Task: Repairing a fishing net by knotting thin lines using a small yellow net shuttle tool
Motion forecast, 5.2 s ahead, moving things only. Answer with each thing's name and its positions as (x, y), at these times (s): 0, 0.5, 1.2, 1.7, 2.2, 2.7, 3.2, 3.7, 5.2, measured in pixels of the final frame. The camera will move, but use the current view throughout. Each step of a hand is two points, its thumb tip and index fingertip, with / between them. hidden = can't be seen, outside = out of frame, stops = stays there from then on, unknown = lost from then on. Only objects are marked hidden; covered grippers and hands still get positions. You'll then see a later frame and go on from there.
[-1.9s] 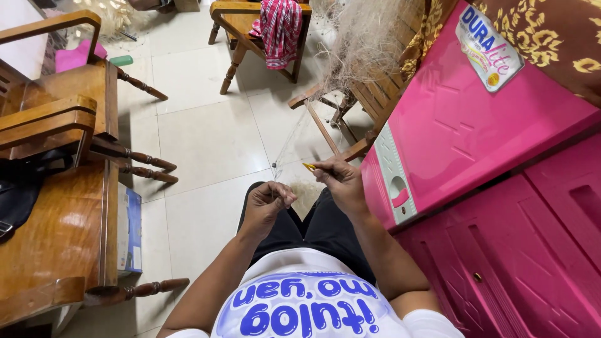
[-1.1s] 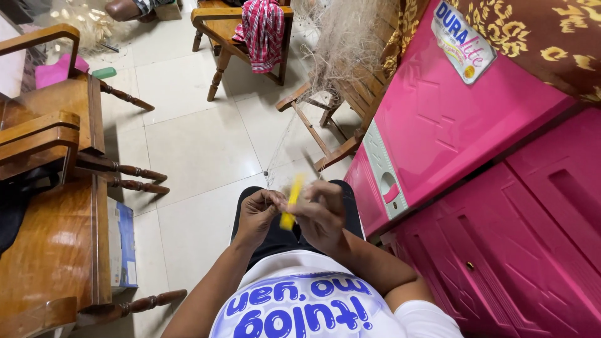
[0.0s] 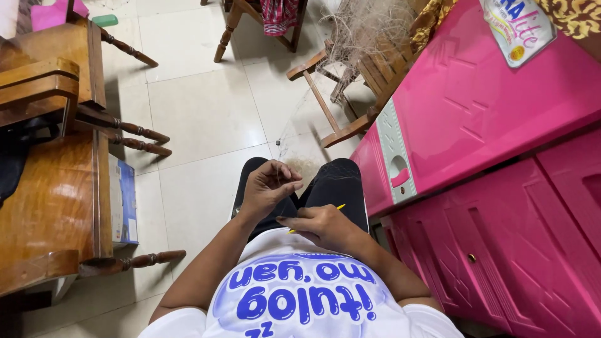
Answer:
yellow net shuttle: (317, 219) (311, 172) (324, 202) (350, 197) (345, 199) (360, 196) (400, 244) (303, 160) (335, 193)
thin nylon fishing net: (280, 144) (278, 143) (276, 141) (269, 138) (257, 133) (259, 130) (269, 129) (259, 128) (262, 128)
left hand: (300, 185)/(290, 177) (295, 176)/(286, 176) (296, 171)/(285, 170) (289, 168)/(279, 168) (276, 164)/(262, 170) (282, 169)/(261, 174) (297, 168)/(291, 163) (279, 154)/(278, 153) (278, 155)/(281, 153)
right hand: (293, 227)/(281, 224) (309, 175)/(306, 166) (328, 229)/(326, 219) (324, 180)/(319, 174) (322, 181)/(317, 178) (331, 183)/(330, 174) (384, 235)/(395, 231) (305, 162)/(304, 156) (328, 197)/(328, 181)

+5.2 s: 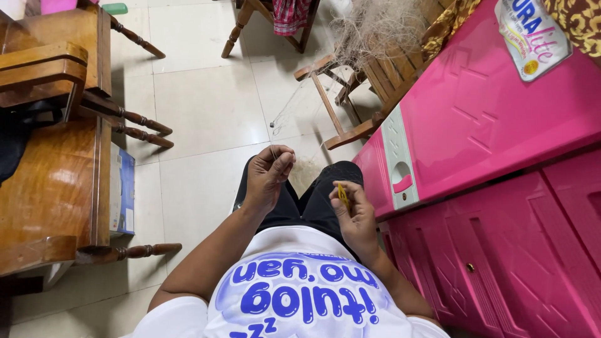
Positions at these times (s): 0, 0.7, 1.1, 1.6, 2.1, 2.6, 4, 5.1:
yellow net shuttle: (343, 195) (312, 233) (316, 171) (309, 176) (365, 212) (367, 191) (320, 167) (320, 166)
thin nylon fishing net: (273, 126) (279, 134) (286, 135) (296, 138) (290, 132) (278, 126) (283, 130) (284, 133)
left hand: (288, 153)/(291, 152) (301, 180)/(297, 167) (298, 173)/(293, 169) (300, 172)/(296, 169) (301, 171)/(303, 161) (286, 162)/(289, 160) (305, 170)/(291, 172) (309, 179)/(292, 181)
right hand: (335, 198)/(336, 183) (307, 231)/(291, 215) (321, 175)/(316, 166) (315, 170)/(312, 170) (379, 225)/(374, 224) (350, 190)/(354, 174) (323, 172)/(315, 159) (322, 164)/(321, 160)

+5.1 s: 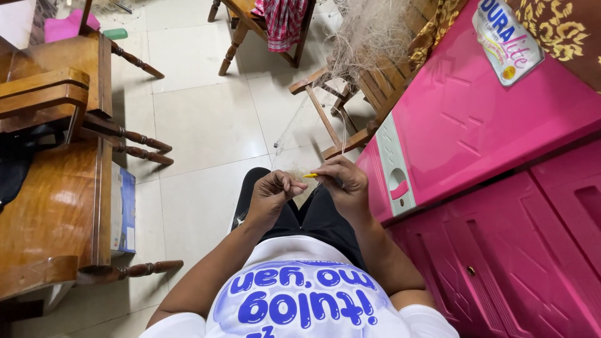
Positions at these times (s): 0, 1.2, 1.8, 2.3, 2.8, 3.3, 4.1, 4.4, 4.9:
yellow net shuttle: (313, 176) (306, 217) (306, 186) (322, 220) (335, 201) (341, 202) (323, 198) (316, 173) (316, 174)
thin nylon fishing net: (277, 146) (276, 146) (278, 146) (277, 145) (266, 140) (261, 135) (275, 138) stops
left hand: (303, 189)/(287, 191) (299, 192)/(287, 188) (297, 188)/(284, 189) (299, 184)/(286, 186) (287, 177)/(274, 180) (276, 173)/(260, 175) (293, 173)/(292, 173) stops
right hand: (315, 173)/(313, 170) (307, 223)/(298, 214) (307, 182)/(305, 179) (321, 236)/(320, 232) (328, 197)/(322, 191) (329, 196)/(326, 194) (332, 196)/(310, 174) (321, 166)/(320, 164) (321, 168)/(323, 165)

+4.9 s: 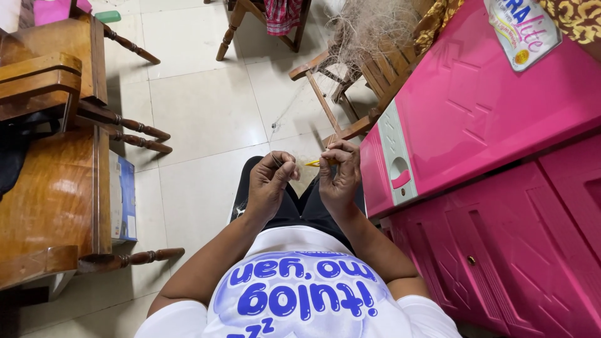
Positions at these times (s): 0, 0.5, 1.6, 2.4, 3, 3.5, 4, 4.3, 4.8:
yellow net shuttle: (317, 163) (301, 177) (345, 225) (406, 249) (303, 216) (312, 170) (295, 188) (355, 216) (362, 187)
thin nylon fishing net: (275, 127) (285, 133) (274, 127) (278, 125) (292, 138) (282, 132) (300, 139) (281, 128) (294, 128)
left hand: (292, 163)/(291, 161) (298, 169)/(299, 167) (290, 165)/(290, 162) (284, 160)/(284, 158) (310, 186)/(300, 180) (296, 174)/(289, 172) (303, 179)/(297, 174) (287, 166)/(280, 163) (289, 173)/(292, 169)
right hand: (323, 157)/(324, 154) (307, 176)/(308, 166) (368, 231)/(358, 228) (432, 256)/(436, 259) (309, 213)/(293, 205) (312, 168)/(309, 165) (300, 181)/(298, 177) (370, 236)/(368, 235) (341, 189)/(342, 173)

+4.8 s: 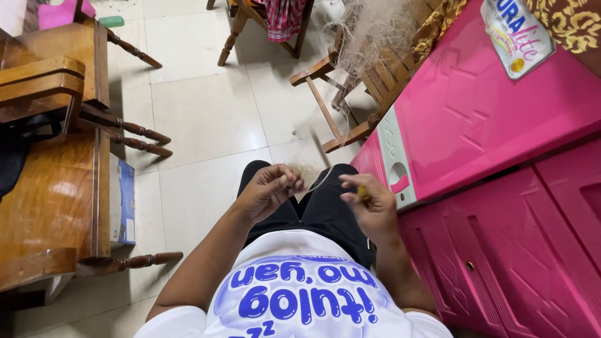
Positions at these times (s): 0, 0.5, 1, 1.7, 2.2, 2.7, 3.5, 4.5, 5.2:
yellow net shuttle: (362, 193) (328, 217) (327, 213) (312, 191) (320, 191) (331, 184) (355, 226) (345, 167) (310, 162)
thin nylon fishing net: (295, 134) (279, 128) (279, 131) (280, 133) (283, 129) (267, 132) (275, 133) (271, 137) (278, 142)
left hand: (290, 178)/(293, 175) (292, 174)/(291, 172) (292, 177)/(283, 175) (297, 173)/(283, 173) (297, 169)/(284, 168) (290, 164)/(280, 164) (290, 168)/(280, 170) (288, 170)/(274, 174) (296, 178)/(284, 182)
right hand: (342, 195)/(343, 179) (314, 217)/(305, 212) (314, 213)/(304, 206) (312, 198)/(314, 168) (315, 181)/(311, 166) (345, 167)/(346, 160) (381, 252)/(375, 254) (343, 169)/(343, 160) (308, 162)/(309, 157)

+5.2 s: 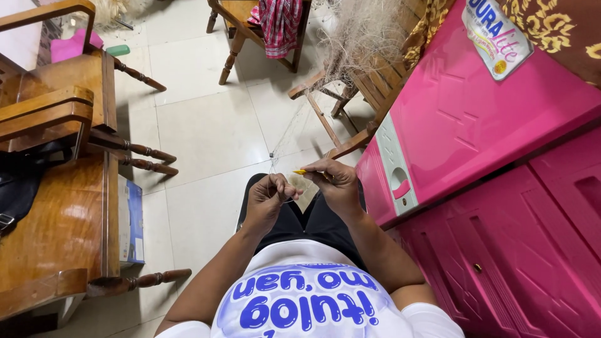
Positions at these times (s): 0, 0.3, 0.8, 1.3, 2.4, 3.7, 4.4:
yellow net shuttle: (303, 172) (302, 176) (308, 169) (295, 193) (311, 240) (360, 216) (382, 193)
thin nylon fishing net: (272, 155) (273, 156) (275, 157) (280, 161) (269, 147) (253, 145) (248, 139)
left hand: (292, 189)/(280, 193) (293, 190)/(281, 195) (293, 193)/(280, 198) (302, 196)/(289, 201) (294, 186)/(281, 185) (273, 173)/(262, 178) (259, 169)/(248, 172)
right hand: (302, 172)/(302, 168) (304, 174)/(304, 171) (309, 167)/(309, 166) (297, 189)/(297, 180) (293, 248)/(269, 249) (367, 215)/(369, 209) (367, 186)/(363, 185)

